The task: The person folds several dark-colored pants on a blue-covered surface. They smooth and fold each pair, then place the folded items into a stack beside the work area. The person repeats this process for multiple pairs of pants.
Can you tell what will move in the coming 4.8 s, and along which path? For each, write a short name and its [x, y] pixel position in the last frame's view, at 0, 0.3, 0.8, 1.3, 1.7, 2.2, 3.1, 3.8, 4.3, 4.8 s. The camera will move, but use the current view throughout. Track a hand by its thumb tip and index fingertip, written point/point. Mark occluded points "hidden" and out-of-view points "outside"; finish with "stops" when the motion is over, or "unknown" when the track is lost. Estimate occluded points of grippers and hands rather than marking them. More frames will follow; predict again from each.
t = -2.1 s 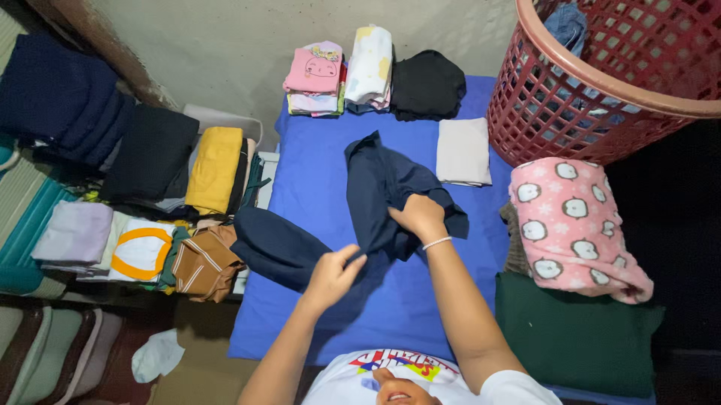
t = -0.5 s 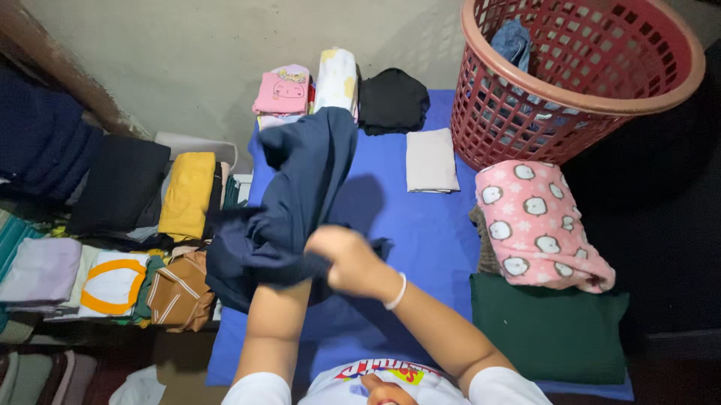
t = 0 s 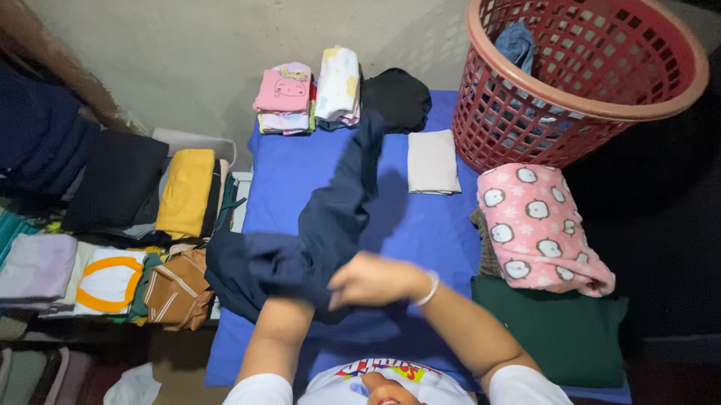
navy blue pants: [318, 242] [354, 234] [372, 159] [358, 252] [364, 253] [364, 268] [372, 269] [382, 301] [357, 240] [341, 169]
left hand: [347, 216]/[350, 199] [298, 209]/[295, 189] [160, 215]/[143, 187] [369, 214]/[366, 205] [375, 213]/[375, 212] [380, 235]/[387, 238] [301, 244]/[285, 221] [275, 332]/[258, 261] [288, 187]/[281, 186] [344, 100]/[294, 71]
right hand: [343, 298]/[348, 290] [414, 162]/[406, 173] [530, 115]/[521, 112] [384, 221]/[388, 220] [389, 222]/[388, 220] [398, 214]/[402, 192] [453, 296]/[462, 267] [500, 296]/[516, 249] [466, 184]/[451, 154] [397, 153]/[401, 82]

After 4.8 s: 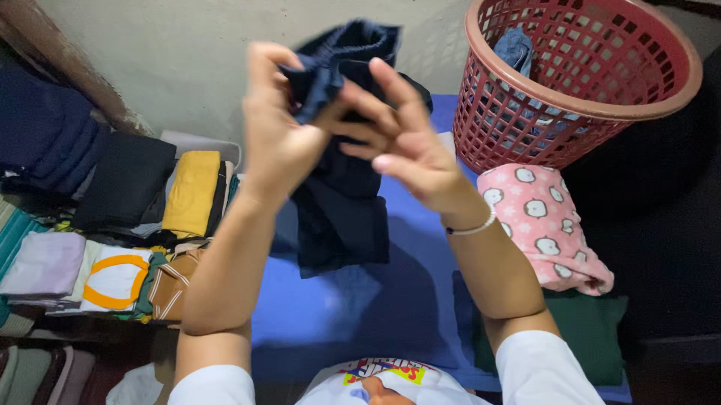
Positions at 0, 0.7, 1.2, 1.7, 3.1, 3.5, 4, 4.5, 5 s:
navy blue pants: [338, 169] [324, 126] [305, 136] [368, 57] [257, 284] [254, 281] stops
right hand: [392, 155]/[396, 88] [465, 118]/[458, 88] [421, 179]/[416, 161] [457, 22]/[472, 6] [380, 198]/[377, 201] [371, 186]/[372, 176] [385, 190]/[398, 182] [366, 178]/[376, 158] [398, 201]/[399, 209]

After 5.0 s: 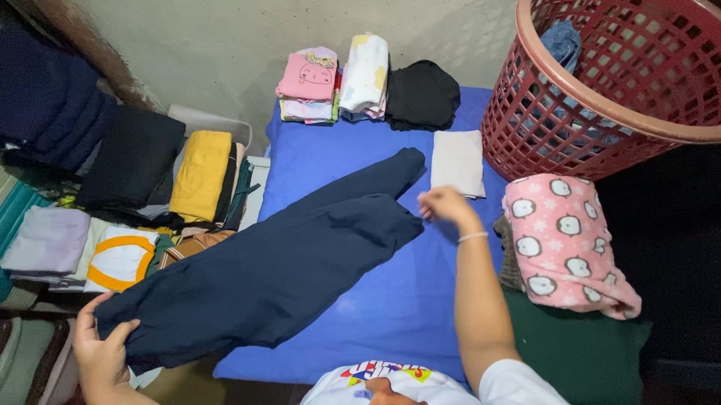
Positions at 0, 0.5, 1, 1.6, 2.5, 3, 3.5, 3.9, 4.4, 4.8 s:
navy blue pants: [265, 273] [263, 273] [273, 278] [283, 262] [417, 232] [408, 226] [402, 227] [400, 226] [385, 226] [384, 229]
left hand: [138, 324]/[113, 296] [139, 328]/[115, 305] [140, 340]/[115, 318] [164, 324]/[149, 313] [278, 214]/[264, 207] [268, 188]/[252, 174] [355, 205]/[372, 201] [333, 201]/[363, 204] [332, 202]/[369, 203] [361, 233]/[348, 206]
right hand: [422, 196]/[422, 204] [381, 256]/[371, 247] [429, 219]/[422, 212] [394, 168]/[407, 149] [602, 201]/[626, 200] [584, 212]/[590, 201] [510, 178]/[514, 163] [474, 190]/[472, 166] [403, 211]/[401, 200] [456, 201]/[469, 187]

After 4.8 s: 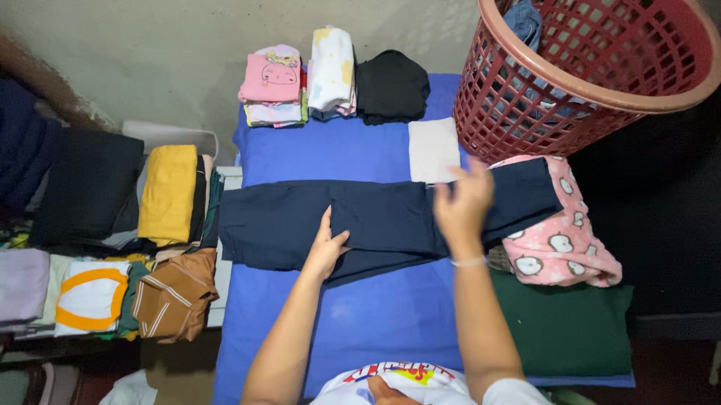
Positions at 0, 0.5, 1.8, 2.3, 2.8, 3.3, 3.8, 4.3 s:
navy blue pants: [372, 223] [375, 225] [345, 225] [339, 223] [321, 220] [336, 223] stops
left hand: [350, 231]/[332, 204] [344, 232]/[347, 210] [333, 216]/[338, 210] [330, 215]/[323, 221] [348, 222]/[335, 192] [331, 221]/[323, 194] [303, 220]/[297, 203] [320, 213]/[323, 208]
right hand: [441, 187]/[453, 172] [517, 186]/[541, 189] [376, 233]/[378, 228] [383, 219]/[375, 209] [380, 197]/[385, 194] [411, 185]/[408, 177] [394, 208]/[402, 183] [331, 246]/[341, 203]

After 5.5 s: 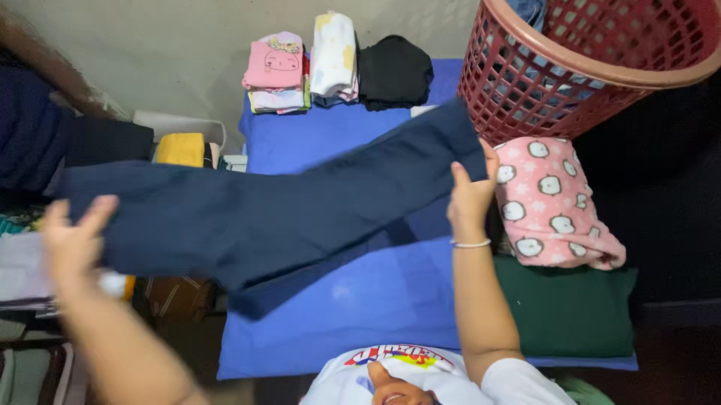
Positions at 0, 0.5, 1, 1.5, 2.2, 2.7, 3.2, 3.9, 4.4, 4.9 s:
navy blue pants: [276, 219] [223, 251] [228, 246] [260, 171] [295, 226] [295, 220] [315, 224] [312, 233] [335, 225] [337, 223]
left hand: [111, 209]/[68, 205] [65, 250]/[45, 240] [64, 254]/[49, 241] [47, 231]/[40, 232] [125, 268]/[142, 260] [132, 273]/[120, 261] [183, 272]/[176, 270] [165, 282]/[153, 266] [281, 190]/[275, 189] [291, 188]/[276, 193]
right hand: [454, 172]/[476, 154] [401, 195]/[414, 185] [394, 199]/[402, 176] [464, 160]/[467, 148] [436, 204]/[438, 193] [458, 168]/[472, 157] [443, 194]/[458, 177] [442, 215]/[451, 194] [423, 184]/[440, 179] [437, 178]/[447, 190]

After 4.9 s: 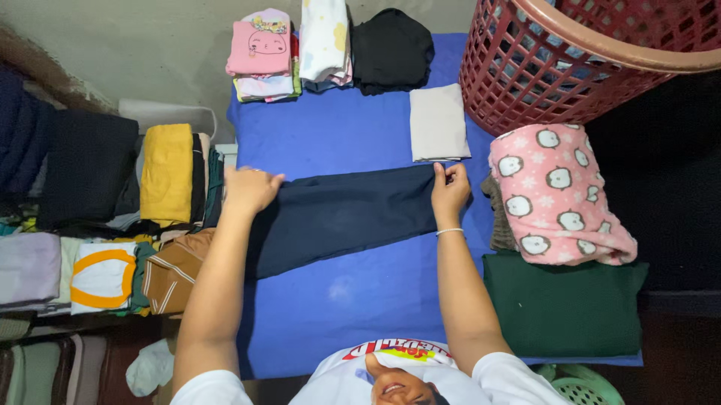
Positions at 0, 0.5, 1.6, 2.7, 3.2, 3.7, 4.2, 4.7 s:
navy blue pants: [332, 214] [332, 215] [333, 210] [340, 190] [335, 216] [301, 219] stops
left hand: [282, 178]/[268, 184] [278, 189]/[255, 191] [326, 229]/[326, 218] [358, 209]/[334, 163] [404, 250]/[401, 210] [336, 209]/[334, 186] [310, 218]/[291, 180] [381, 224]/[369, 193]
right hand: [437, 164]/[447, 176] [443, 163]/[449, 174] [431, 165]/[442, 162] [442, 162]/[434, 120] [486, 192]/[484, 148] [385, 191]/[378, 167] [370, 219]/[372, 187] [370, 223]/[379, 184]

